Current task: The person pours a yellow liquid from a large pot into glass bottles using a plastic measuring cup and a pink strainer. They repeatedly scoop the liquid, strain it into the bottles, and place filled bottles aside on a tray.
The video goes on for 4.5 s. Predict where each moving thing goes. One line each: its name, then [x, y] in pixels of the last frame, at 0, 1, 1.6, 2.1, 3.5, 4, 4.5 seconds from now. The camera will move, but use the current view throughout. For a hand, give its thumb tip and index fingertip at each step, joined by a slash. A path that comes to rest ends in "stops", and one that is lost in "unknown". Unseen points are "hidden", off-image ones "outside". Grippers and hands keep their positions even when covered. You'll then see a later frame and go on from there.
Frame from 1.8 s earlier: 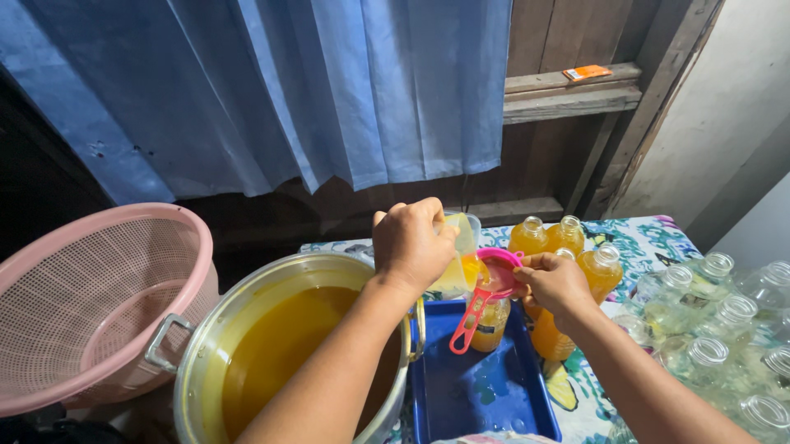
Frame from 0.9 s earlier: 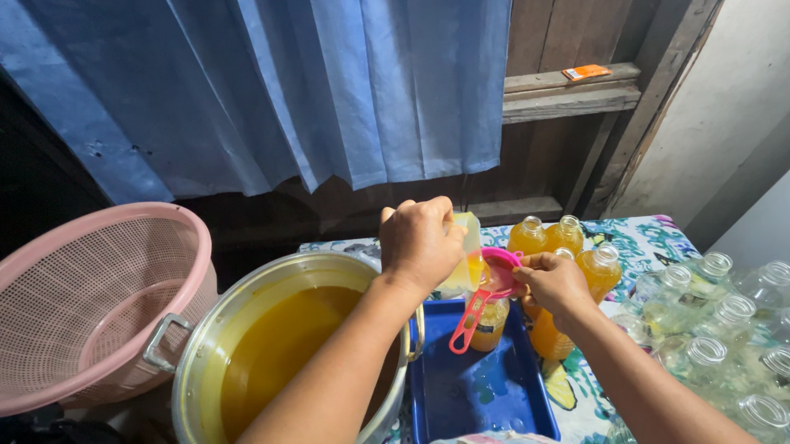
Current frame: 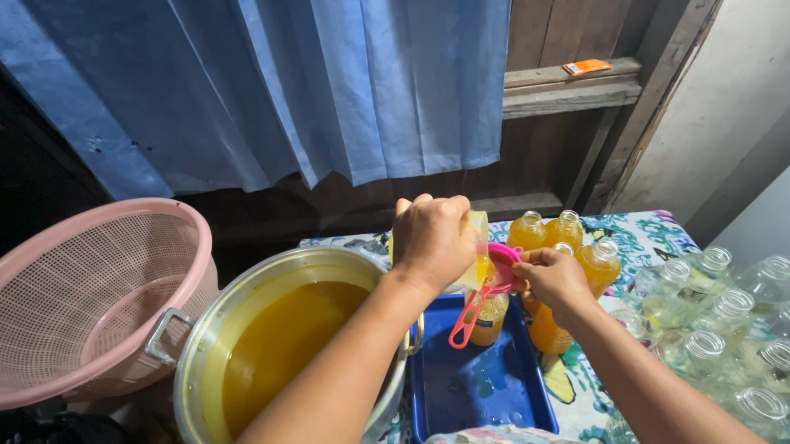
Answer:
translucent plastic measuring cup: [464, 252] [458, 238] [450, 222] [475, 240] [299, 323] [293, 341] [336, 341]
pink plastic funnel: [502, 265] [504, 266] [509, 265] [503, 267] [484, 271] stops
left hand: [470, 227]/[465, 227] [486, 222]/[485, 225] [500, 240]/[506, 232] [475, 226]/[462, 229] [300, 310]/[290, 319] [325, 345]/[323, 338] [321, 315]/[311, 328]
right hand: [517, 265]/[516, 264] [518, 265]/[518, 264] [517, 265]/[517, 264] [519, 267]/[519, 266] [402, 329]/[405, 314] [402, 327]/[407, 313] [401, 331]/[404, 319]

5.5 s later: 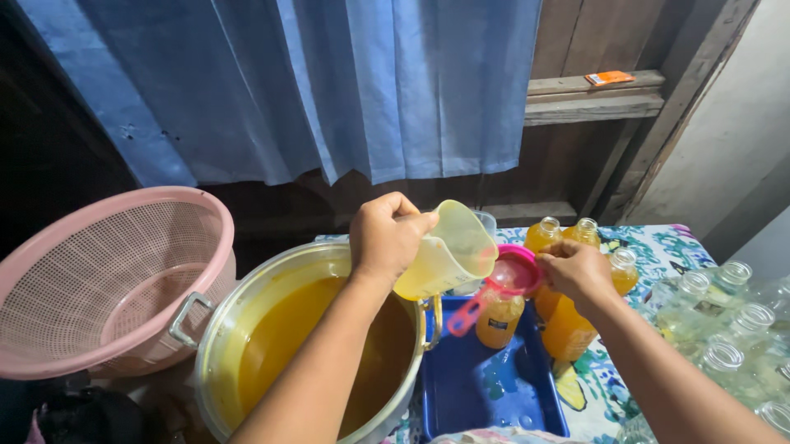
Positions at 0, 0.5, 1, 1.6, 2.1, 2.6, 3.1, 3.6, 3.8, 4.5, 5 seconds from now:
translucent plastic measuring cup: [447, 252] [461, 248] [477, 248] [480, 247] [480, 246] [479, 244] [479, 245] [484, 246] [466, 239] [462, 242] [493, 315]
left hand: [434, 216]/[418, 226] [456, 214]/[440, 222] [481, 218]/[465, 222] [487, 217]/[473, 220] [489, 217]/[478, 219] [489, 217]/[479, 219] [489, 218]/[481, 220] [481, 216]/[464, 218] [452, 208]/[435, 217] [422, 205]/[414, 220] [468, 269]/[457, 288]
right hand: [539, 259]/[542, 260] [543, 265]/[540, 267] [541, 264]/[539, 266] [542, 264]/[540, 267] [542, 265]/[540, 267] [541, 264]/[539, 267] [541, 264]/[540, 267] [543, 265]/[539, 268] [543, 264]/[539, 267] [538, 192]/[524, 206] [549, 275]/[551, 279]

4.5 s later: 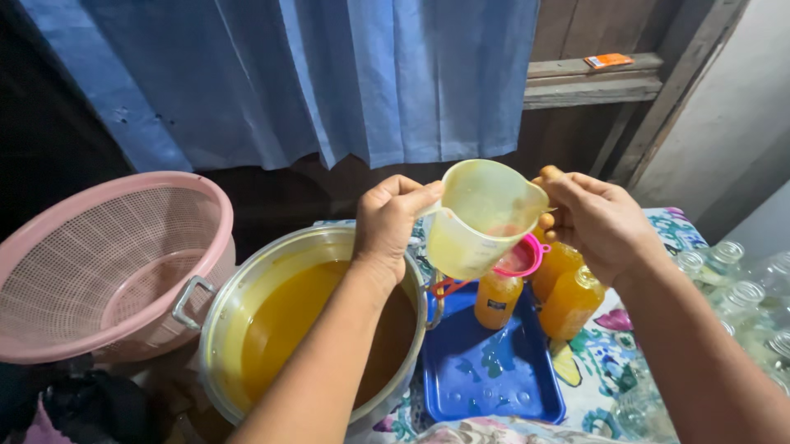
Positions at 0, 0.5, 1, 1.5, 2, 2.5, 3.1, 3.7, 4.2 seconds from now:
translucent plastic measuring cup: [481, 220] [514, 292] [518, 353] [483, 354] stops
small red-pink strainer: [512, 257] [512, 257] [512, 257] [512, 257] [505, 251] [539, 232] [488, 340] [482, 357] [482, 357]
pink plastic funnel: [518, 255] [518, 255] [518, 255] [518, 255] [509, 248] [542, 228] [490, 334] [484, 349] [484, 349]
left hand: [435, 187]/[427, 202] [479, 252]/[468, 270] [463, 287]/[451, 283] [462, 298]/[454, 290] [454, 286]/[460, 282] [464, 224]/[455, 235] [454, 296]/[450, 284] [465, 305]/[457, 284] [458, 307]/[458, 284]
right hand: [550, 175]/[534, 189] [556, 258]/[559, 262] [546, 324]/[551, 324] [516, 335]/[516, 336] [533, 252]/[540, 252] [572, 236]/[572, 232] [511, 331]/[514, 329] [503, 281]/[530, 260] [491, 276]/[501, 259]

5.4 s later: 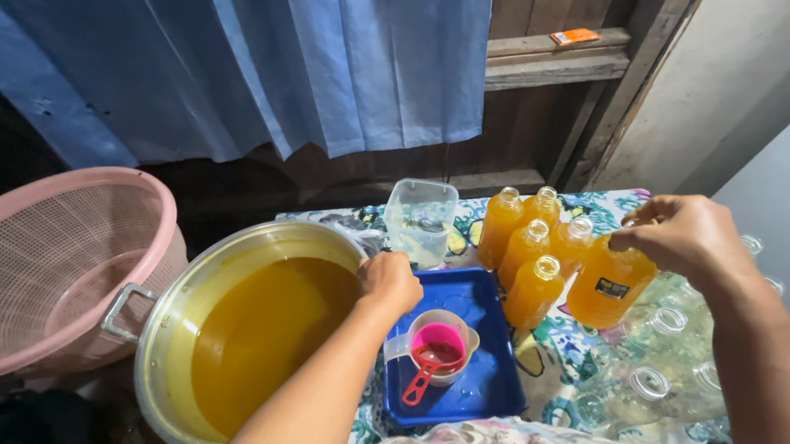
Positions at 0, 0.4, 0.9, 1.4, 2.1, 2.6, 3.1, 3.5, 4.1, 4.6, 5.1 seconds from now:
small red-pink strainer: [437, 353] [437, 353] [437, 353] [437, 353] [437, 353] [437, 353] [439, 354] [438, 350] [439, 350] [440, 347] [453, 358]
labelled glass bottle of yellow liquid: [610, 281] [585, 289] [582, 289] [583, 301] stops
empty clear glass bottle: hidden [624, 393] [624, 393] [636, 389] [517, 280] [463, 292] stops
left hand: [411, 280]/[404, 274] [410, 277]/[409, 271] [550, 312]/[560, 269] [605, 369]/[604, 330] [479, 291]/[473, 282] [439, 335]/[430, 309] [436, 373]/[410, 335] [420, 372]/[414, 335] [431, 373]/[412, 350] [427, 369]/[410, 340] [406, 361]/[404, 357]
right hand: [618, 242]/[634, 226] [590, 266]/[604, 252] [581, 269]/[599, 249] [644, 393]/[630, 349] [521, 256]/[534, 236] [452, 269]/[464, 248] [449, 257]/[460, 239] [444, 331]/[444, 317] [449, 329]/[450, 322] [452, 319]/[454, 321] [460, 337]/[461, 330]

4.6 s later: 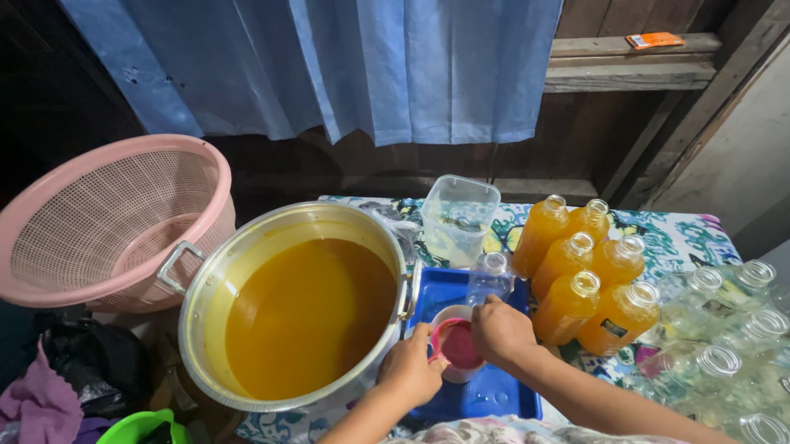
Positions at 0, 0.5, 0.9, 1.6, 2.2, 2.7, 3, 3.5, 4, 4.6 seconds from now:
small red-pink strainer: [460, 345] [472, 358] [475, 346] [455, 308] [444, 307] [454, 240] [462, 217] [465, 226] stops
pink plastic funnel: [457, 339] [457, 339] [457, 339] [457, 339] [464, 338] [512, 260] [514, 229] [500, 247] stops
empty clear glass bottle: [490, 280] [490, 280] [490, 280] [490, 280] [490, 280] [490, 280] [490, 280] [490, 280] [490, 280] [481, 297]
left hand: [444, 363]/[431, 333] [425, 353]/[423, 349] [426, 339]/[406, 333] [440, 350]/[425, 330] [435, 352]/[419, 330] [448, 281]/[432, 268] [452, 259]/[438, 244] stops
right hand: [476, 319]/[478, 322] [482, 338]/[484, 331] [487, 322]/[486, 314] [473, 336]/[467, 318] [488, 326]/[498, 330] [547, 251]/[546, 257] [545, 226]/[552, 233] [521, 241]/[525, 239] [512, 279]/[524, 252] [476, 286]/[482, 256]

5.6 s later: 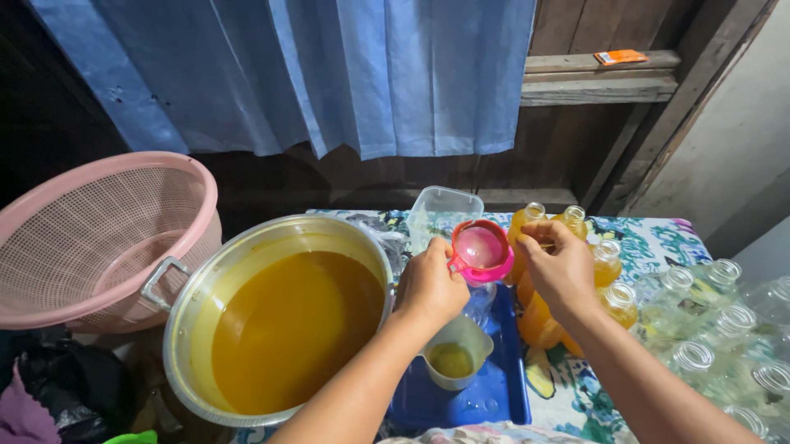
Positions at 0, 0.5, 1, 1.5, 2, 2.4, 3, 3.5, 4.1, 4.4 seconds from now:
translucent plastic measuring cup: [456, 353] [456, 353] [456, 353] [456, 353] [456, 353] [456, 353] [456, 353] [446, 357] [490, 350] [431, 334]
small red-pink strainer: [479, 247] [471, 232] [471, 231] [448, 245] [433, 252] [428, 254] [430, 259] [428, 261] [416, 285] [416, 285]
pink plastic funnel: [484, 259] [478, 258] [476, 257] [437, 251] [437, 251] [437, 251] [437, 251] [437, 251] [437, 251] hidden
empty clear glass bottle: [476, 300] [476, 300] [476, 300] [471, 300] [439, 300] [432, 312] stops
left hand: [455, 274]/[448, 254] [461, 271]/[452, 255] [449, 268]/[449, 258] [414, 271]/[418, 265] [407, 278]/[407, 269] [400, 275]/[400, 273] [407, 280]/[402, 274] [401, 274]/[397, 275] [461, 299]/[439, 302] [427, 241]/[420, 253]
right hand: [521, 235]/[523, 230] [491, 254]/[493, 265] [492, 258]/[488, 271] [482, 307]/[491, 268] [437, 314]/[450, 281] [439, 311]/[453, 269] [442, 307]/[441, 273] [468, 335]/[471, 327] [527, 274]/[513, 271] [507, 209]/[494, 204]

